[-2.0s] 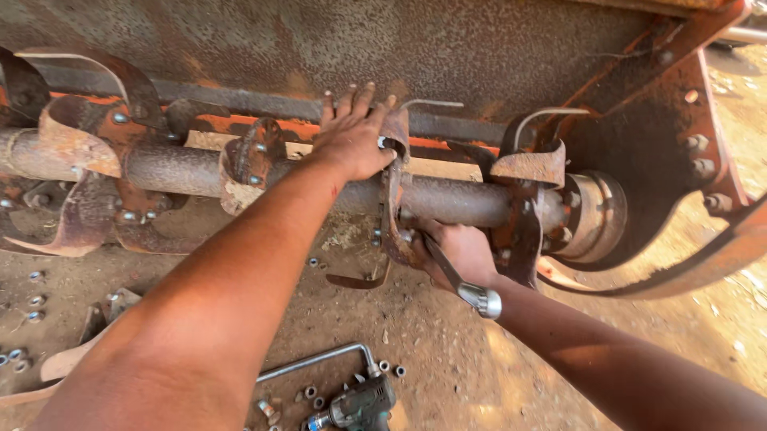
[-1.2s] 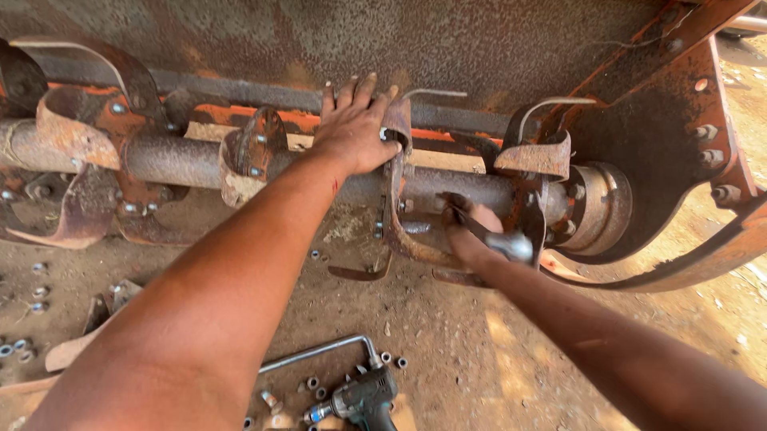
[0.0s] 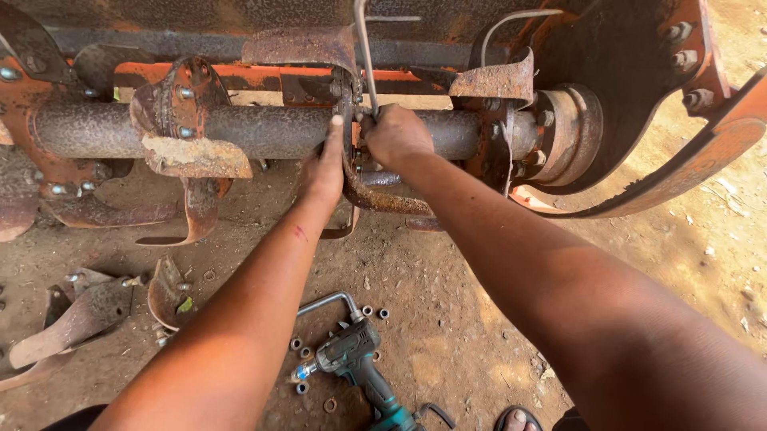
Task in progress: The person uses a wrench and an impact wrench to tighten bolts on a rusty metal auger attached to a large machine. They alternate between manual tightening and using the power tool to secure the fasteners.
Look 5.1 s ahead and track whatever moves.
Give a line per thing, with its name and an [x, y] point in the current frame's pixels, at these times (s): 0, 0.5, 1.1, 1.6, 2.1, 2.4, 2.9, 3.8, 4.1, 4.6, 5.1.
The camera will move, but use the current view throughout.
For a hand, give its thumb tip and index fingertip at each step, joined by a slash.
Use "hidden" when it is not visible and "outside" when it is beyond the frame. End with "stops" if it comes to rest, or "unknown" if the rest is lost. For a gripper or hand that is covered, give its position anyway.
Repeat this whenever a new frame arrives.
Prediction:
silver offset ring wrench: [367, 62] [395, 54] [388, 58] [392, 53] [406, 63] [403, 49] [420, 76] [400, 214] [402, 210] [398, 214] [420, 109]
rusty auger shaft with curved blades: [294, 132] [294, 132] [294, 132] [294, 132] [294, 132] [294, 132] [294, 132] [293, 128] [279, 124] stops
left hand: [341, 125]/[332, 147] [366, 149]/[357, 144] [365, 147]/[362, 154] [365, 150]/[357, 152] [362, 152]/[351, 145] [362, 150]/[350, 144] [361, 152]/[348, 163] [332, 175]/[356, 196] [329, 177]/[351, 197] [340, 145]/[330, 169] [354, 145]/[350, 165]
right hand: [365, 118]/[380, 133] [374, 103]/[384, 123] [366, 115]/[374, 122] [370, 112]/[366, 113] [369, 106]/[369, 102] [370, 100]/[369, 112] [373, 115]/[373, 129] [375, 184]/[372, 172] [381, 189]/[378, 172] [380, 169]/[370, 145] [383, 130]/[375, 140]

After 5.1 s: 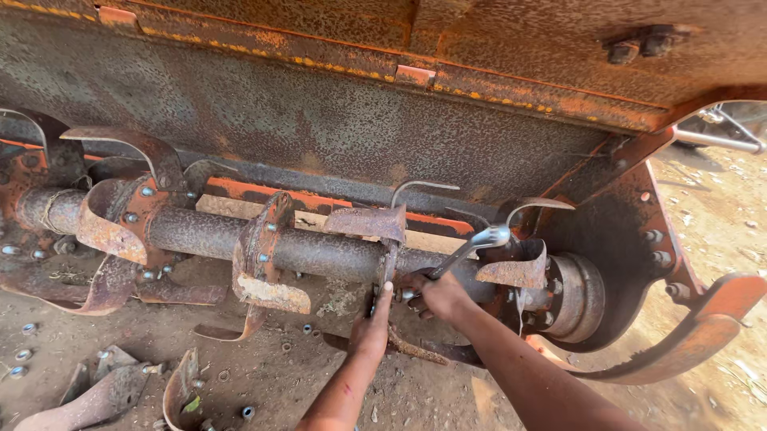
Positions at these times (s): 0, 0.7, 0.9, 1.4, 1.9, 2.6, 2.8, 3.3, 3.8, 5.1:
silver offset ring wrench: [448, 263] [426, 365] [428, 352] [451, 263] [436, 255] [448, 246] [446, 247] [436, 249] [448, 322] [437, 411]
left hand: [391, 286]/[381, 298] [385, 284]/[374, 285] [384, 283]/[377, 281] [387, 282]/[377, 287] [385, 278]/[376, 284] [385, 279]/[376, 282] [384, 278]/[375, 281] [384, 278]/[375, 283] [388, 278]/[378, 280] [389, 280]/[370, 299]
right hand: [416, 276]/[407, 281] [404, 316]/[399, 297] [407, 312]/[405, 294] [416, 277]/[406, 282] [405, 284]/[401, 283] [415, 267]/[407, 278] [410, 279]/[401, 283] [406, 268]/[399, 271] [406, 291]/[405, 288] [414, 282]/[413, 298]

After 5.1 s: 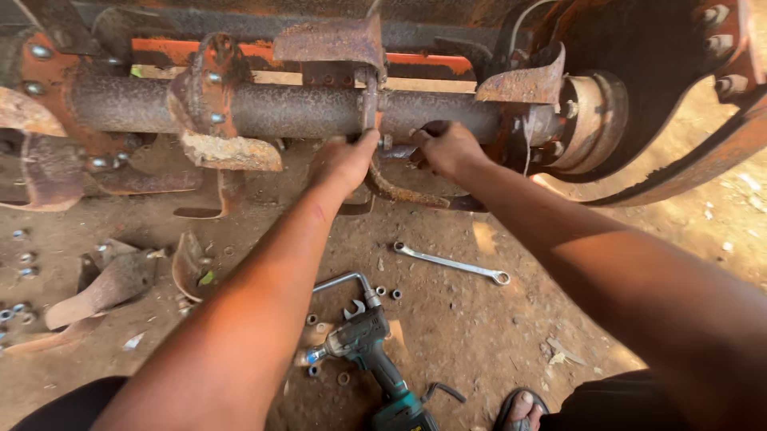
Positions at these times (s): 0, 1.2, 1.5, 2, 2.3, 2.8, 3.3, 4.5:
left hand: [375, 137]/[358, 164] [377, 148]/[356, 162] [377, 148]/[355, 161] [377, 147]/[357, 165] [352, 136]/[342, 152] [353, 154]/[354, 160] [350, 157]/[349, 160] [345, 157]/[344, 163]
right hand: [405, 134]/[406, 156] [387, 144]/[381, 167] [394, 142]/[387, 158] [389, 144]/[380, 168] [384, 146]/[383, 168] [377, 146]/[379, 154] [378, 145]/[381, 153] [404, 142]/[394, 156]

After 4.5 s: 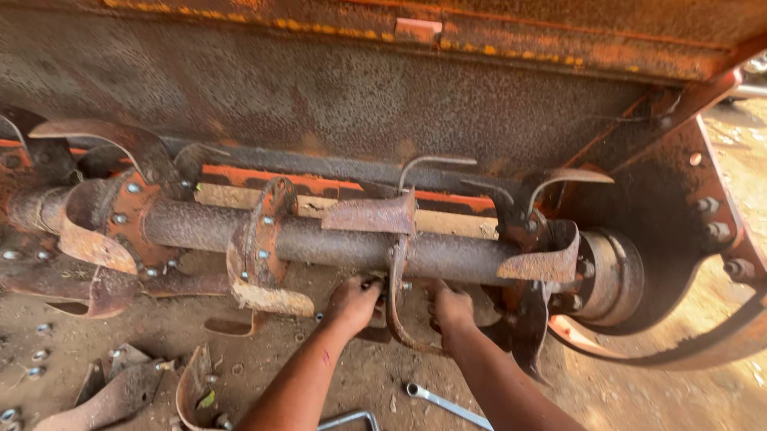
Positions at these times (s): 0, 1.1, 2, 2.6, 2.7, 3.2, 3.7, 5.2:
silver offset ring wrench: [455, 408] [440, 391] [429, 394] [406, 401] stops
teal cordless impact wrench: outside outside outside outside outside outside [414, 358] [486, 274]
left hand: [380, 283]/[378, 285] [371, 295]/[368, 295] [395, 249]/[383, 232] [424, 173]/[408, 148] [428, 184]/[413, 160] [405, 268]/[389, 237] [388, 250]/[380, 241] [406, 280]/[398, 263]
right hand: [434, 273]/[424, 284] [444, 403]/[449, 410] [446, 306]/[444, 319] [404, 366]/[417, 371] [396, 380]/[418, 381] outside/[407, 419] [429, 335]/[439, 335] [467, 293]/[492, 306]

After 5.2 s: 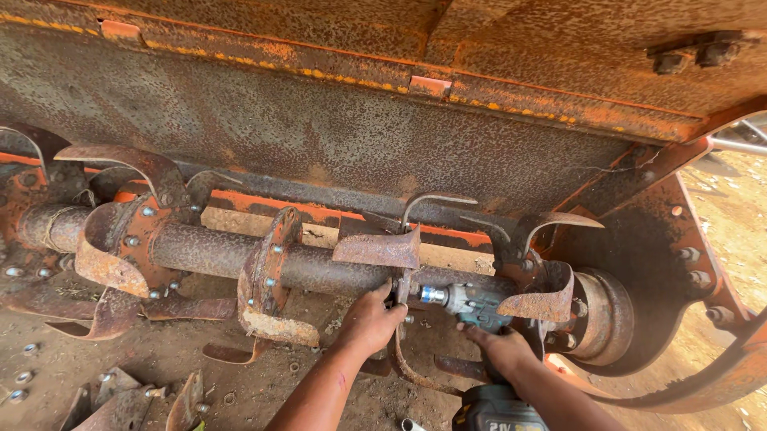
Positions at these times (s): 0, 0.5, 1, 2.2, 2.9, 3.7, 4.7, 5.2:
teal cordless impact wrench: [482, 309] [477, 301] [477, 302] [476, 301] [474, 314] [476, 303] [470, 315] [466, 324]
left hand: [403, 311]/[396, 293] [403, 311]/[401, 298] [404, 312]/[396, 295] [402, 313]/[397, 299] [400, 314]/[397, 297] [402, 313]/[398, 299] [399, 324]/[390, 294] [393, 334]/[388, 312]
right hand: [462, 327]/[486, 340] [457, 320]/[480, 342] [457, 321]/[480, 348] [463, 331]/[469, 335] [452, 326]/[468, 350] [463, 329]/[486, 342] [450, 338]/[464, 342] [452, 345]/[474, 355]

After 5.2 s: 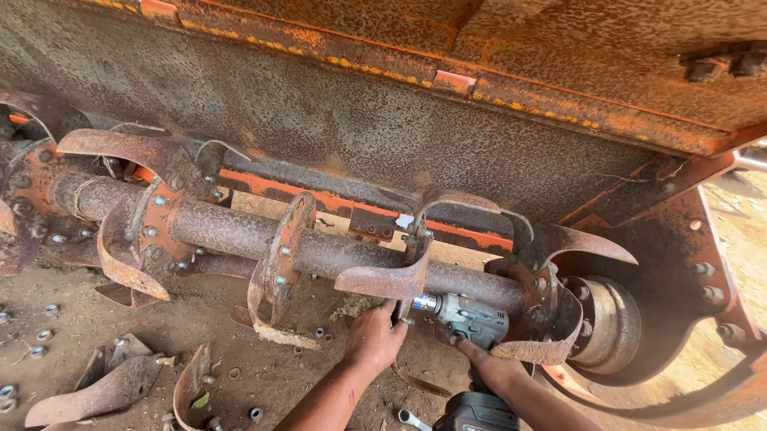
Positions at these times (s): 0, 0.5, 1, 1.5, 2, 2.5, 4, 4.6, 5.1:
teal cordless impact wrench: [476, 321] [478, 320] [478, 338] [484, 315] [478, 308] [474, 318] stops
silver open-end wrench: hidden hidden hidden outside outside [355, 363] [395, 313] [393, 313] [390, 318]
left hand: [403, 326]/[398, 304] [405, 328]/[401, 305] [420, 358]/[378, 330] outside outside [362, 373]/[352, 355] [399, 310]/[395, 319] [399, 309]/[394, 307] [398, 312]/[392, 308]
right hand: [460, 341]/[482, 353] [461, 343]/[475, 344] [463, 340]/[481, 345] [459, 342]/[486, 371] [461, 332]/[471, 335] [473, 318]/[466, 342] [455, 341]/[474, 340] [454, 350]/[472, 381] [463, 344]/[482, 348]

